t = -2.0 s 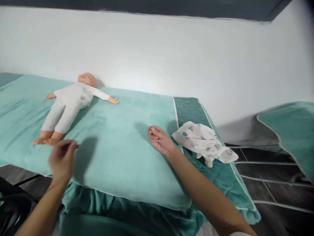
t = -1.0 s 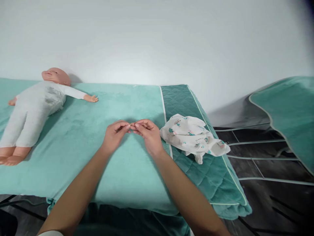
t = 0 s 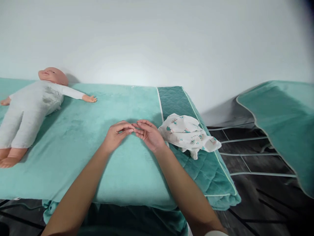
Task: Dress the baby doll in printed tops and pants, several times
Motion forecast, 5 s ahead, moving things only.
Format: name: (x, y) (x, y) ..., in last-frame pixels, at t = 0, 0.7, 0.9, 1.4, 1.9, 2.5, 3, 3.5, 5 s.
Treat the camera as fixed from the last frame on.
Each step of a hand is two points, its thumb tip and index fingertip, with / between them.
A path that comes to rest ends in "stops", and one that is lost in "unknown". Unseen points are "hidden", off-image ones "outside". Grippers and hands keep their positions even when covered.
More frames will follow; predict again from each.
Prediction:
white printed baby top: hidden hidden (164, 138) (143, 140) (138, 142) (116, 127) (121, 132) (124, 128) (125, 128)
white printed baby pants: (187, 134) (179, 129) (147, 126) (126, 124) (121, 127) (145, 119) (132, 117) (176, 104) (178, 123)
left hand: (133, 130)/(135, 130) (128, 121)/(129, 124) (129, 134)/(132, 118) (113, 113)/(117, 112) (103, 112)/(119, 112) (89, 112)/(104, 109) (114, 120)/(117, 116) (96, 112)/(104, 110) (99, 112)/(104, 110)
right hand: (137, 122)/(138, 122) (185, 132)/(180, 122) (158, 111)/(158, 106) (143, 110)/(142, 103) (129, 115)/(129, 114) (157, 103)/(159, 103) (127, 125)/(128, 120) (186, 97)/(194, 92) (163, 117)/(160, 113)

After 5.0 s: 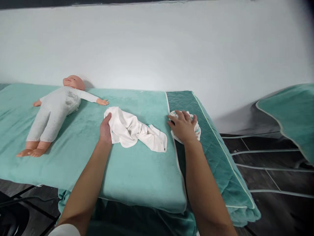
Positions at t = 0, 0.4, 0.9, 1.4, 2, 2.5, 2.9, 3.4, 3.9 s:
white printed baby top: (133, 129) (133, 129) (132, 129) (124, 128) (131, 135) (128, 130) (130, 136) (127, 133) (131, 124)
left hand: (112, 113)/(116, 111) (112, 113)/(116, 112) (112, 113)/(115, 112) (106, 119)/(110, 116) (115, 117)/(121, 112) (80, 112)/(87, 108) (102, 114)/(100, 113) (122, 124)/(122, 118) (124, 113)/(121, 105)
right hand: (172, 121)/(169, 117) (175, 121)/(173, 119) (174, 121)/(172, 120) (127, 121)/(126, 121) (125, 121)/(133, 119) (178, 111)/(163, 110) (158, 115)/(154, 115) (129, 124)/(133, 117) (134, 114)/(136, 104)

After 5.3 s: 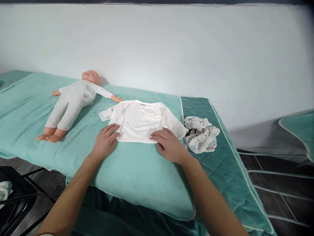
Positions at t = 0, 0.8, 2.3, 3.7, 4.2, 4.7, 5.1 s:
left hand: (114, 137)/(121, 136) (102, 134)/(109, 132) (124, 134)/(127, 130) (166, 111)/(160, 106) (165, 112)/(161, 104) (164, 118)/(166, 112) (160, 123)/(158, 119)
right hand: (159, 143)/(151, 140) (160, 138)/(155, 138) (190, 114)/(195, 114) (198, 117)/(197, 120) (193, 114)/(195, 115) (185, 117)/(184, 112) (172, 120)/(170, 115)

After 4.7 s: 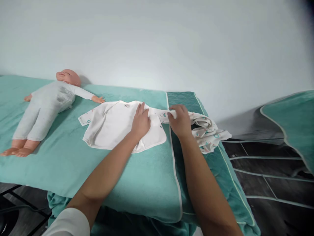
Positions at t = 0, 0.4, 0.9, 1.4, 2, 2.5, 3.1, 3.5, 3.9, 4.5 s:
white printed baby top: (124, 125) (121, 127) (119, 129) (110, 131) (117, 126) (120, 126) (123, 126) (121, 127) (117, 128) (117, 127)
left hand: (148, 118)/(149, 111) (143, 123)/(142, 119) (91, 132)/(88, 130) (88, 131)/(84, 127) (77, 134)/(77, 131) (71, 136)/(69, 133) (90, 131)/(94, 128) (99, 111)/(98, 111) stops
right hand: (169, 115)/(167, 110) (155, 119)/(153, 114) (138, 127)/(137, 120) (113, 123)/(111, 117) (105, 113)/(102, 107) (105, 112)/(102, 106) (105, 127)/(100, 119) (135, 125)/(135, 115) (136, 124)/(132, 116) (140, 103)/(143, 106)

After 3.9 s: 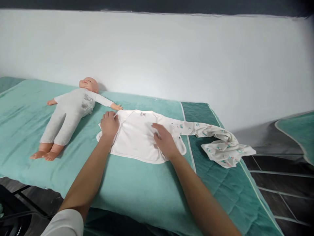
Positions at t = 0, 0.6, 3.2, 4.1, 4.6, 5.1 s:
baby doll with white body: (74, 105) (74, 105) (146, 125) (153, 123) stops
white printed baby top: (139, 136) (138, 135) (114, 134) (123, 137) (121, 136) (122, 140)
left hand: (116, 116)/(116, 115) (117, 116)/(118, 115) (134, 126)/(136, 128) (115, 117)/(116, 120) (109, 114)/(109, 116) (122, 118)/(122, 120)
right hand: (157, 133)/(152, 125) (158, 111)/(161, 115) (149, 103)/(153, 93) (117, 115)/(123, 113) (119, 117)/(128, 116) (124, 116)/(126, 116)

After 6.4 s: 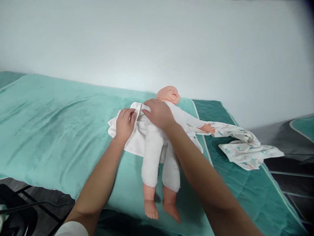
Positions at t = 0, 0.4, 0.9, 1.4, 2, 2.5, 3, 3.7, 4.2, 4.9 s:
baby doll with white body: (160, 128) (162, 123) (161, 120) (160, 120) (165, 123) (161, 129) stops
white printed baby top: (136, 136) (137, 135) (139, 132) (138, 130) (147, 123) (147, 126) (151, 125) (151, 125) (155, 125) (156, 125)
left hand: (135, 113)/(137, 113) (136, 118)/(133, 113) (149, 108)/(147, 110) (151, 105)/(150, 108) (122, 128)/(121, 116) (115, 117)/(119, 109) (108, 116)/(112, 107) (120, 114)/(124, 104) (154, 144)/(154, 131) (138, 149)/(143, 147)
right hand: (145, 109)/(144, 106) (188, 118)/(187, 116) (184, 119)/(183, 111) (183, 120)/(182, 111) (185, 117)/(184, 114) (147, 102)/(149, 100) (166, 101)/(162, 99) (164, 104)/(163, 102) (161, 106)/(160, 101) (169, 109)/(167, 106)

